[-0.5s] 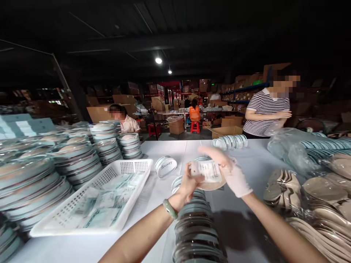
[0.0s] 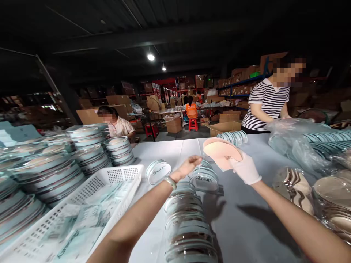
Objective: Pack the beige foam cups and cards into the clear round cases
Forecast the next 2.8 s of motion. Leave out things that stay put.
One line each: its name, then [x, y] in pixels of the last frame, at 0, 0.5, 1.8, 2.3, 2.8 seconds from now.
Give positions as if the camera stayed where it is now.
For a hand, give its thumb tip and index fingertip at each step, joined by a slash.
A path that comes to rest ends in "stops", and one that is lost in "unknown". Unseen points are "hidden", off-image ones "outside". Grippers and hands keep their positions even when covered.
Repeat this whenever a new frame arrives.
pair of beige foam cups: [216, 166] [220, 160] hidden [203, 178] hidden
clear round case: [205, 179] [204, 174] hidden [204, 187] [205, 187]
left hand: [204, 161]/[206, 161] [205, 172]/[203, 172] unknown

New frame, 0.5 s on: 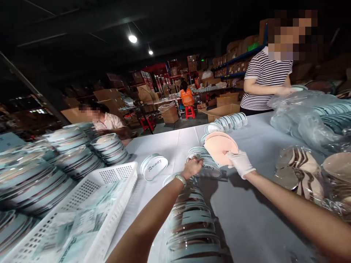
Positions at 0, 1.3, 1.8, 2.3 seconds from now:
pair of beige foam cups: [220, 148] hidden [203, 168] hidden
clear round case: [204, 164] hidden [205, 177] [205, 179]

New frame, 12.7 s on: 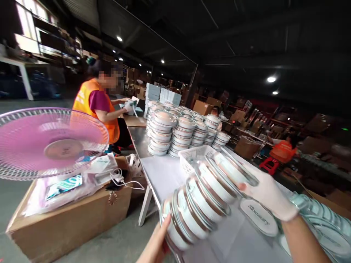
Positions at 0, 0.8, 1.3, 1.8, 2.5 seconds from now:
long stack of filled round cases: [204, 197] [174, 138] [175, 144] stops
small stack of clear round cases: hidden hidden [262, 213] [262, 239] outside
small stack of clear round cases: hidden hidden [326, 260] outside outside
right hand: [236, 180]/[235, 162] [174, 134]/[175, 120] [262, 214]/[264, 202] outside outside

